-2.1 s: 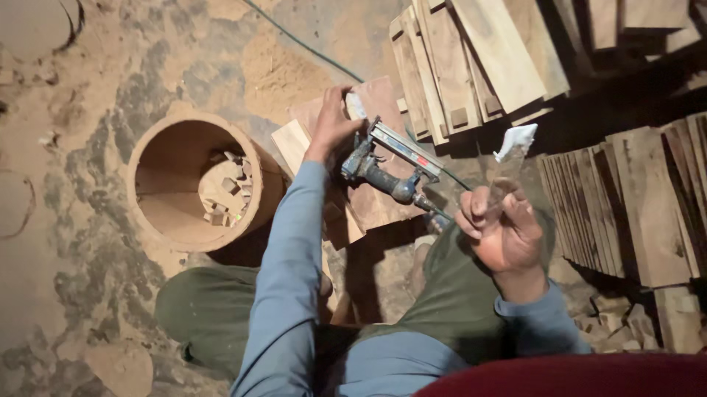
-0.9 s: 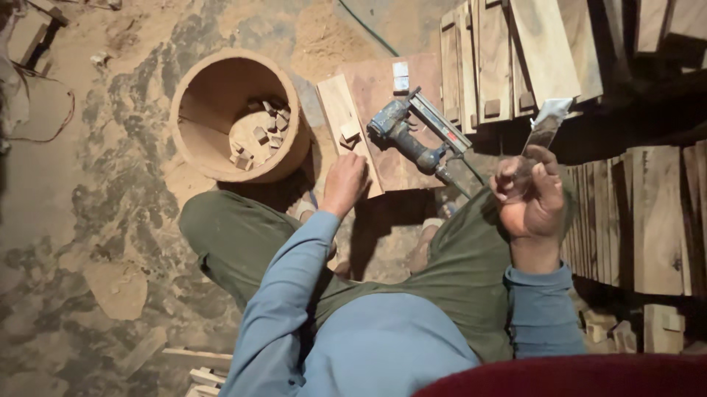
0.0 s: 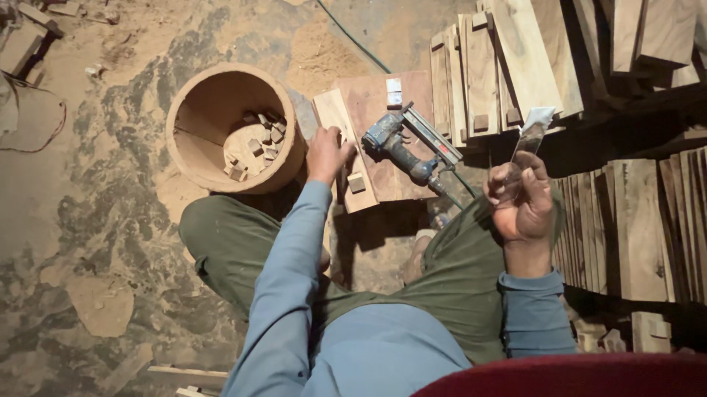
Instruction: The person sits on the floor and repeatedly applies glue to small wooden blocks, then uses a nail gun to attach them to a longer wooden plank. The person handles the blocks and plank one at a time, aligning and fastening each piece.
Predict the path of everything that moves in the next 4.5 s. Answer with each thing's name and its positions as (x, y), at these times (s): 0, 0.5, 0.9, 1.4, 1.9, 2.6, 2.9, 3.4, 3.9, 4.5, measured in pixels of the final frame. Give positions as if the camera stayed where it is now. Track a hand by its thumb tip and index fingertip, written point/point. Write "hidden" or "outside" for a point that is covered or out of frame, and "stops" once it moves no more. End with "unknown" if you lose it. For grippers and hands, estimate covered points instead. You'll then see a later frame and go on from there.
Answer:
metal glue spreader: (531, 135) (495, 139) (399, 180) (386, 184) (369, 190) (376, 131) (376, 142) (455, 138) (507, 255) hidden
pair of small wooden blocks: (345, 141) (357, 137) (372, 174) (366, 179) (351, 163) (351, 151) (356, 142) (365, 135) (327, 144) (397, 174)
left hand: (351, 144)/(339, 133) (336, 139)/(350, 124) (355, 194)/(369, 149) (345, 202)/(362, 151) (333, 186)/(346, 136) (337, 173)/(350, 126) (346, 165)/(355, 122) (358, 154)/(358, 119) (306, 147)/(324, 133) (388, 196)/(382, 152)
right hand: (531, 173)/(524, 155) (500, 178)/(495, 162) (420, 210)/(413, 190) (404, 218)/(402, 196) (389, 220)/(382, 193) (403, 168)/(387, 137) (406, 179)/(388, 149) (456, 186)/(459, 157) (515, 262)/(518, 255) (448, 216)/(475, 165)

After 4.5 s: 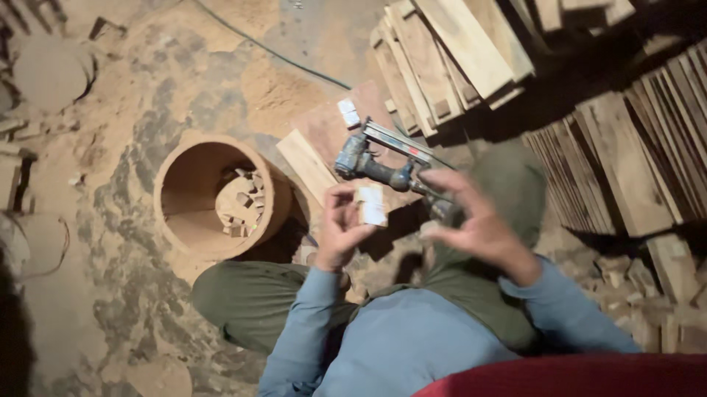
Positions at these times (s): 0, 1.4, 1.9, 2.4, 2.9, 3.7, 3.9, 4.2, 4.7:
pair of small wooden blocks: (371, 205) (370, 98) stops
small plain wooden block: (342, 211) (342, 211) (342, 207) (369, 230) (360, 226) (364, 226) (371, 234) (356, 238) (361, 232)
left hand: (370, 228)/(351, 188) (317, 166)/(288, 146) (321, 218)/(321, 220) (361, 234)/(348, 226) (357, 232)/(342, 221) (359, 227)/(345, 222) (368, 238)/(347, 228) (362, 238)/(342, 216) (362, 231)/(354, 226)
right hand: (430, 231)/(437, 179) (375, 115)/(355, 80) (349, 213)/(338, 197) (369, 231)/(363, 225) (356, 228)/(358, 225) (340, 120)/(346, 114) (329, 129)/(334, 126) (364, 245)/(351, 234) (363, 232)/(363, 227)

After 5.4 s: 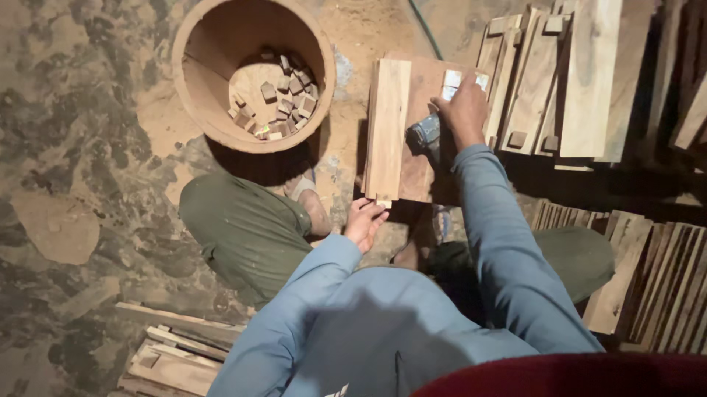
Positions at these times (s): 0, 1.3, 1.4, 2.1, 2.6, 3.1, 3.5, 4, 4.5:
small glued wooden block: (449, 94) (411, 169) (402, 172) (383, 182) (385, 184) (385, 186) (382, 185) (384, 186) (387, 183)
left hand: (382, 203)/(377, 192) (384, 194)/(380, 186) (384, 194)/(379, 186) (383, 197)/(367, 184) (385, 199)/(370, 172) (383, 203)/(376, 173) (384, 201)/(372, 170) (384, 204)/(367, 182) (380, 211)/(363, 179)
right hand: (427, 94)/(467, 68) (391, 171)/(399, 164) (385, 174)/(392, 171) (378, 188)/(378, 174) (383, 185)/(387, 175) (381, 184)/(384, 174) (387, 190)/(383, 182) (390, 197)/(381, 175) (389, 192)/(387, 174)

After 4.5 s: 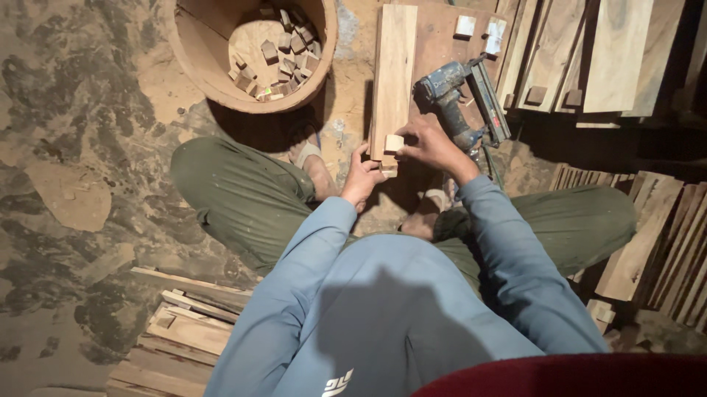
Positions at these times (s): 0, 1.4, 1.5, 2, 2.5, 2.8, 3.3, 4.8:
blue pneumatic nail gun: (458, 101) (458, 101) (458, 101) (458, 101) (458, 101) (458, 101) (458, 101) (409, 141)
left hand: (387, 175)/(369, 142) (389, 162)/(373, 140) (389, 163)/(373, 141) (389, 163)/(371, 140) (387, 164)/(371, 144) (388, 163)/(371, 144) (385, 150)/(374, 147) (391, 148)/(375, 144)
right hand: (396, 153)/(393, 134) (395, 143)/(388, 133) (396, 148)/(391, 132) (395, 155)/(393, 134) (385, 147)/(397, 138) (389, 146)/(395, 136) (390, 146)/(392, 135) (427, 162)/(429, 128)

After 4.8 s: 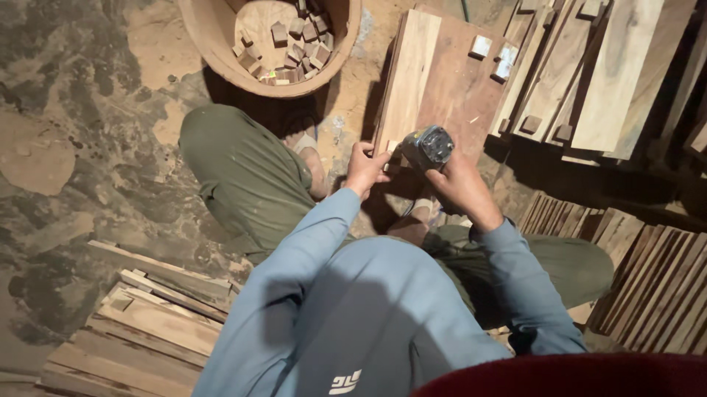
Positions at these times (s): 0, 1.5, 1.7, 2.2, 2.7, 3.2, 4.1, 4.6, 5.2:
blue pneumatic nail gun: (429, 149) (457, 137) (455, 118) (466, 137) stops
long wooden plank: (408, 83) (408, 83) (408, 83) (408, 83) (410, 86) (442, 45) (424, 100) (394, 135) (398, 107)
small glued wooden block: (393, 147) (393, 147) (393, 147) (392, 151) (390, 156) (381, 120) (439, 69) (408, 82) (418, 51)
small plain wooden block: (387, 164) (393, 163) (393, 164) (386, 168) (387, 173) (360, 135) (380, 159) (367, 160) (376, 181)
left hand: (390, 153)/(374, 146) (389, 150)/(375, 143) (388, 150)/(373, 141) (384, 156)/(371, 148) (388, 165)/(368, 146) (380, 136)/(358, 121) (387, 167)/(381, 152) (377, 160)/(375, 166) (370, 179)/(372, 179)
right hand: (429, 172)/(436, 139) (456, 160)/(471, 127) (454, 134)/(475, 94) (402, 142)/(384, 115) (387, 138)/(383, 127) (395, 91)/(388, 82) (397, 83)/(450, 59) (380, 150)/(408, 120) (386, 168)/(381, 167)

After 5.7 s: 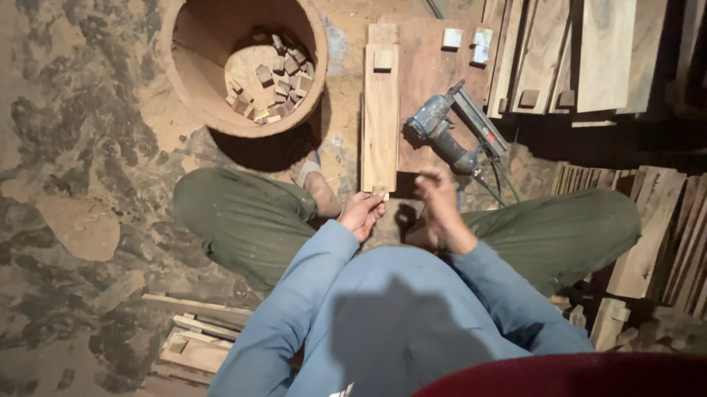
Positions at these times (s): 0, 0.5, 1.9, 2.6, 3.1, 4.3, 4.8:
blue pneumatic nail gun: (453, 129) (453, 129) (453, 129) (453, 129) (453, 129) (453, 129) (439, 123)
small glued wooden block: (452, 39) (447, 38) (381, 174) stops
left hand: (383, 192)/(383, 192) (385, 195)/(383, 191) (384, 187)/(379, 178) (383, 188)/(380, 180) (381, 183)/(381, 178) (381, 178)/(378, 176) (386, 174)/(387, 174)
right hand: (418, 175)/(423, 166) (447, 38)/(442, 9) (381, 184)/(380, 165) (380, 176)/(376, 165) (378, 177)/(377, 165) (405, 145)/(410, 133) (445, 136)/(458, 94)

